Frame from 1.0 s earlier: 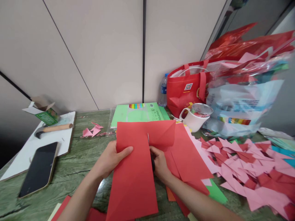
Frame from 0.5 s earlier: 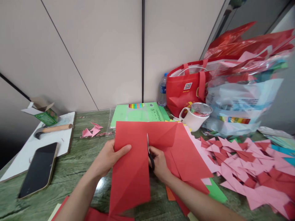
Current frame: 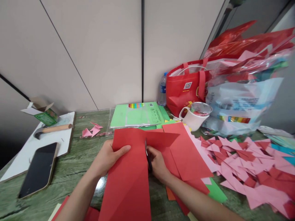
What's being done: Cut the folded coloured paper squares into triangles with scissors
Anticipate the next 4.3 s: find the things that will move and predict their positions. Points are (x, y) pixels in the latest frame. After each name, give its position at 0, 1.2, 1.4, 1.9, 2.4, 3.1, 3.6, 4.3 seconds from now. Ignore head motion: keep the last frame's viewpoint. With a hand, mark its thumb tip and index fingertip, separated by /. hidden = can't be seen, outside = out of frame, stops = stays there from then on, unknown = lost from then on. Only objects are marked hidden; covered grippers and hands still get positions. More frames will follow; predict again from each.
red paper sheet: (130, 170) (127, 172) (123, 174) (126, 174) stops
right hand: (140, 159)/(139, 152) (139, 160)/(140, 154) (138, 159)/(141, 155) stops

